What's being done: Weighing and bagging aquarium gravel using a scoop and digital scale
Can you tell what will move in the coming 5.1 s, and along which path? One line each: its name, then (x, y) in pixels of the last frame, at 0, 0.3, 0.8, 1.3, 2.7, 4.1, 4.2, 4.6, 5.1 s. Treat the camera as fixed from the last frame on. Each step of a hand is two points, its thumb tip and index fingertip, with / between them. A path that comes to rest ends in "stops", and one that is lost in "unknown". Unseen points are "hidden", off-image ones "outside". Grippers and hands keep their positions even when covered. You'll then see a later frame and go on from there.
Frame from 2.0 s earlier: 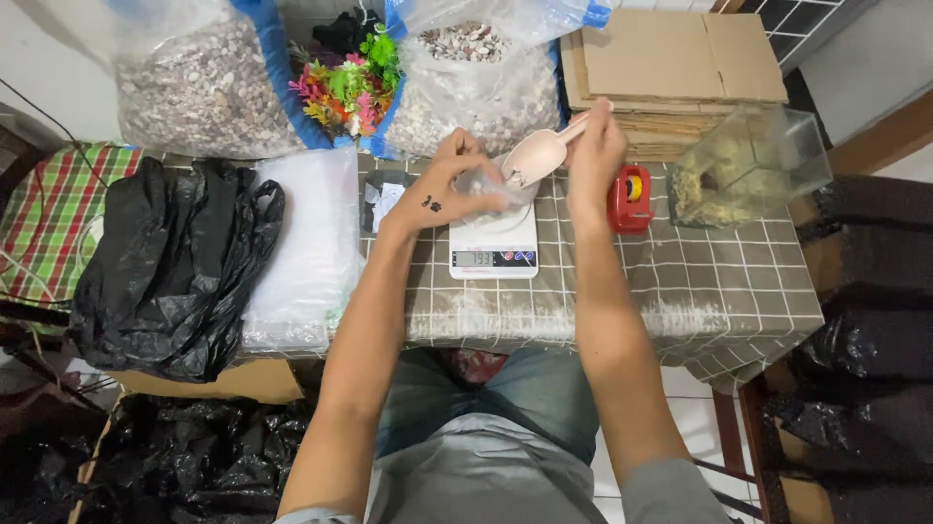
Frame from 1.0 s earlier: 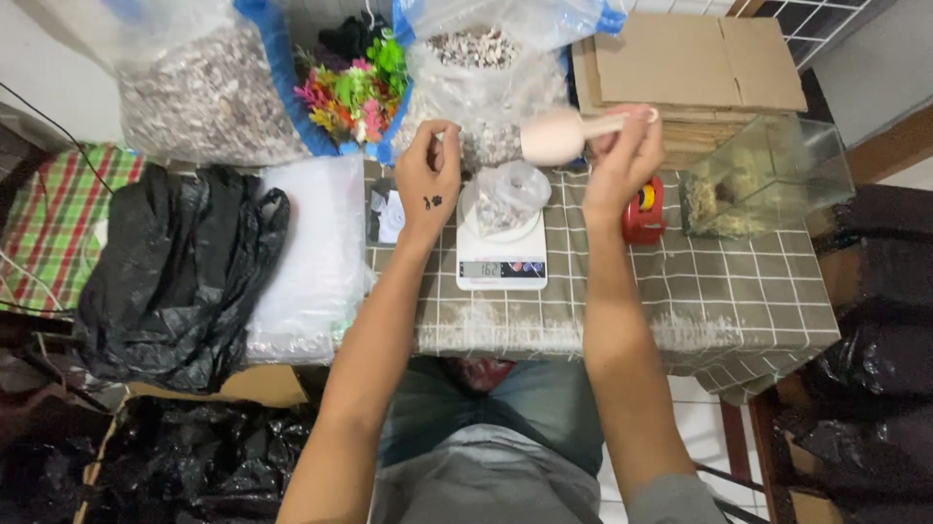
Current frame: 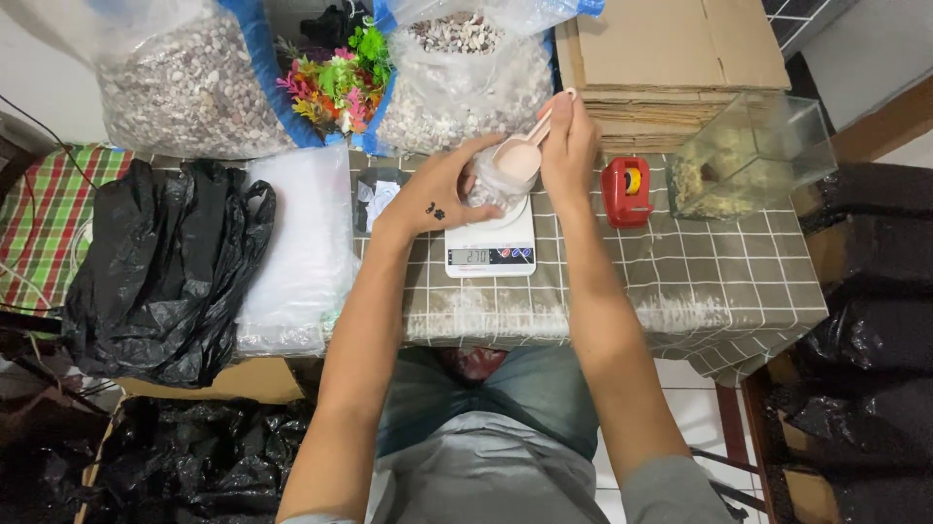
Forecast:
pale pink plastic scoop: (523, 153) (526, 151) (549, 137) (569, 116) (550, 139) (542, 139) (549, 139) (556, 120) (554, 115)
left hand: (501, 216)/(503, 136) (498, 217)/(500, 135) (474, 167)/(473, 169) (435, 115)/(446, 113) (468, 119)/(467, 133) (478, 146)/(510, 139) (475, 152)/(497, 157) (436, 135)/(457, 125) (419, 113)/(441, 105)
right hand: (564, 98)/(540, 119) (563, 95)/(542, 122) (619, 89)/(585, 113) (658, 90)/(619, 105) (633, 92)/(594, 110) (605, 99)/(570, 112) (617, 97)/(584, 110) (641, 93)/(607, 106) (648, 96)/(607, 101)

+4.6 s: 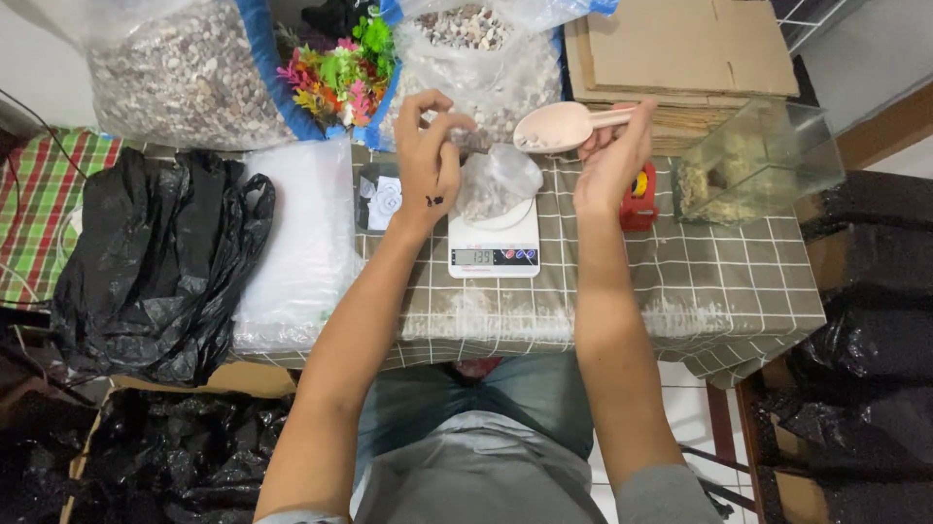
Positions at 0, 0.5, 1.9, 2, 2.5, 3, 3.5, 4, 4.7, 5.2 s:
pale pink plastic scoop: (566, 125) (565, 122) (581, 127) (579, 105) (541, 65) (558, 150) (531, 161) (562, 143) (579, 127) (525, 6)
left hand: (446, 139)/(468, 130) (430, 117)/(453, 109) (443, 124)/(463, 114) (443, 123)/(462, 110) (441, 116)/(454, 104) (482, 182)/(500, 133) (513, 218)/(507, 142) (458, 131)/(472, 114) (434, 113)/(429, 151) (444, 68)/(464, 64)
right hand: (654, 102)/(618, 113) (663, 107)/(620, 110) (674, 106)/(633, 117) (668, 103)/(630, 105) (586, 86)/(582, 68) (643, 103)/(601, 118) (589, 105)/(558, 125) (655, 103)/(615, 118) (682, 107)/(636, 113) (563, 6)/outside

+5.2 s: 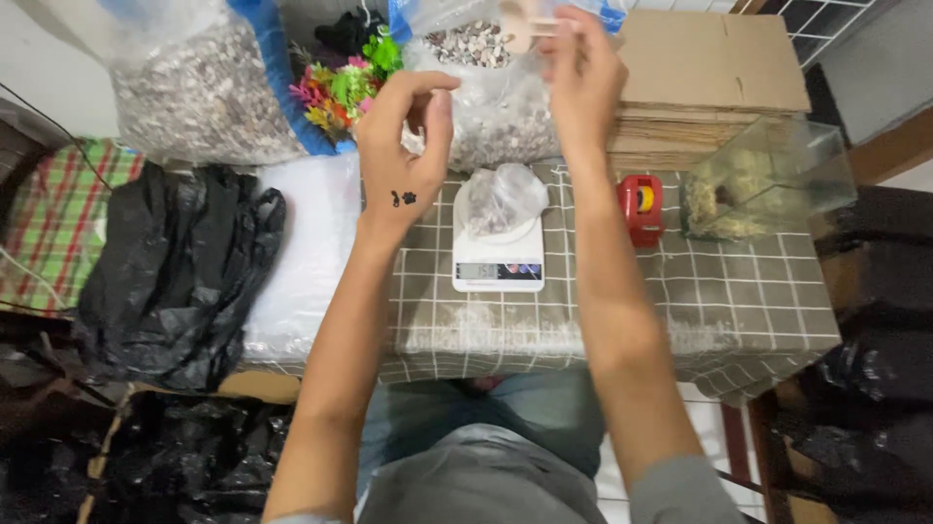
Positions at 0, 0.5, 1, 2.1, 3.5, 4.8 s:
pale pink plastic scoop: (525, 26) (501, 46) outside outside hidden hidden
left hand: (439, 93)/(459, 89) (490, 17)/outside outside outside (511, 188)/(519, 169) (494, 162)/(499, 155)
right hand: (562, 27)/(554, 12) outside outside outside (548, 143)/(543, 149) (511, 163)/(506, 146)

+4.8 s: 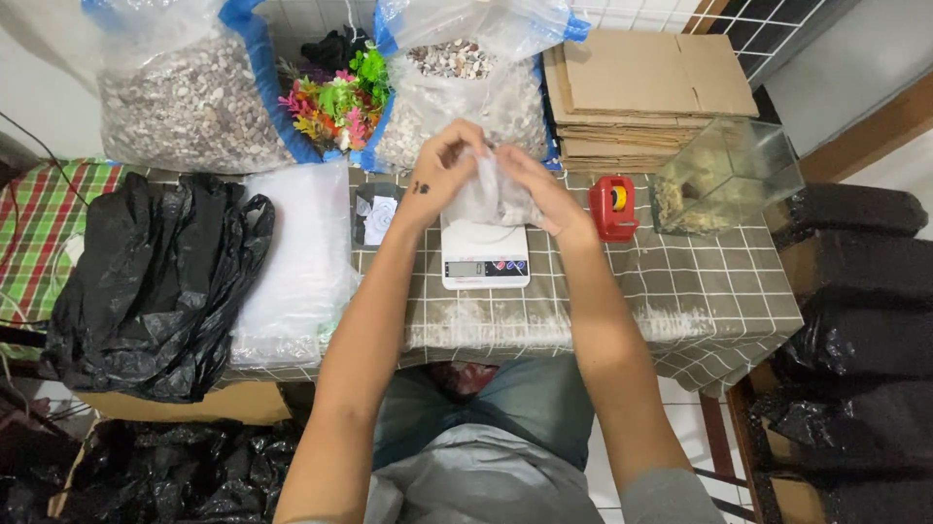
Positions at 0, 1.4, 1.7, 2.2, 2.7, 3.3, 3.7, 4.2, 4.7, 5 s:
small clear plastic bag of gravel: (497, 192) (513, 140) (506, 157) (497, 183) (486, 214) (495, 200) (479, 207) (499, 206) (499, 194) (486, 167)
left hand: (479, 161)/(484, 154) (504, 141)/(503, 151) (481, 145)/(487, 159) (478, 161)/(493, 149) (480, 166)/(490, 173) (488, 162)/(487, 179) (473, 165)/(471, 182) (494, 168)/(487, 189) (483, 159)/(470, 190) (454, 144)/(456, 165)
right hand: (496, 161)/(489, 148) (539, 130)/(534, 122) (529, 149)/(528, 99) (573, 128)/(569, 116) (496, 173)/(490, 153) (548, 135)/(561, 119) (513, 156)/(508, 145) (541, 149)/(548, 118) (575, 122)/(591, 107) (558, 129)/(565, 108)

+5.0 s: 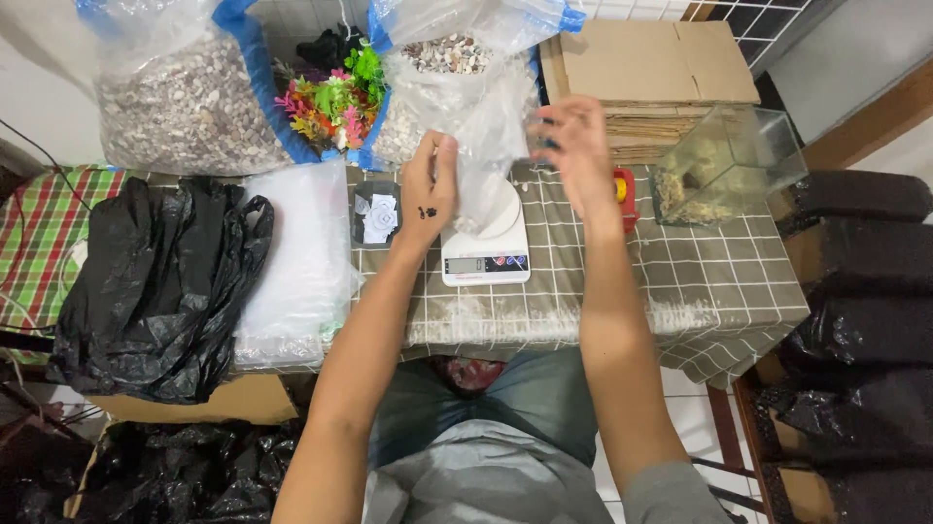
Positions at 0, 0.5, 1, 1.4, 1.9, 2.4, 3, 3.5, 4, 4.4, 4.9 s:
small clear plastic bag of gravel: (483, 163) (489, 162) (477, 137) (493, 146) (498, 158) (503, 150) (509, 155) (501, 193) (498, 191) (495, 190) (495, 182)
left hand: (450, 141)/(454, 163) (446, 139)/(456, 162) (419, 136)/(436, 151) (468, 151)/(475, 162) (450, 134)/(448, 121) (456, 147)/(438, 146) (392, 120)/(394, 128) (445, 154)/(454, 137) (432, 141)/(446, 136) (431, 136)/(432, 132) (414, 129)/(427, 132)
right hand: (555, 123)/(562, 102) (546, 124)/(547, 117) (504, 157)/(502, 136) (531, 138)/(526, 111) (528, 143)/(518, 129) (540, 134)/(536, 130) (544, 138)/(541, 139) (519, 163)/(519, 156) (518, 163)/(515, 159) (515, 163)/(512, 159) (518, 153)/(517, 150)

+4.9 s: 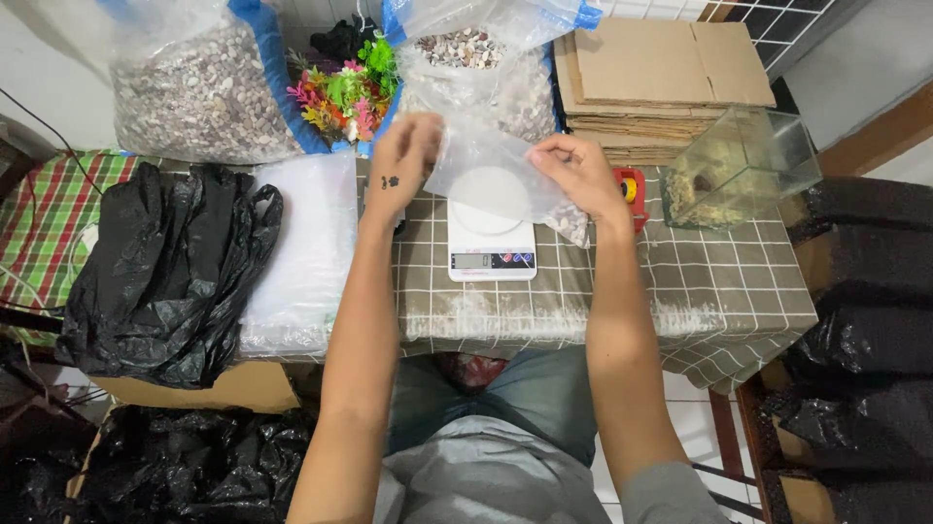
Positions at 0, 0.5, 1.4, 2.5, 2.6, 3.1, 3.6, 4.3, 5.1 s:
small clear plastic bag of gravel: (504, 179) (502, 181) (505, 164) (494, 123) (493, 128) (496, 152) (502, 152) (494, 135) (514, 125)
left hand: (425, 123)/(438, 127) (439, 131)/(449, 115) (452, 131)/(441, 134) (479, 156)/(476, 158) (477, 156)/(481, 145) (480, 150)/(477, 156) (483, 154)/(489, 152) (459, 141)/(466, 139) (476, 158)/(460, 137)
right hand: (528, 151)/(528, 147) (518, 162)/(517, 155) (532, 145)/(532, 145) (518, 137)/(515, 131) (517, 138)/(515, 129) (499, 150)/(503, 130) (528, 131)/(526, 115) (500, 147)/(509, 171) (540, 122)/(527, 122)

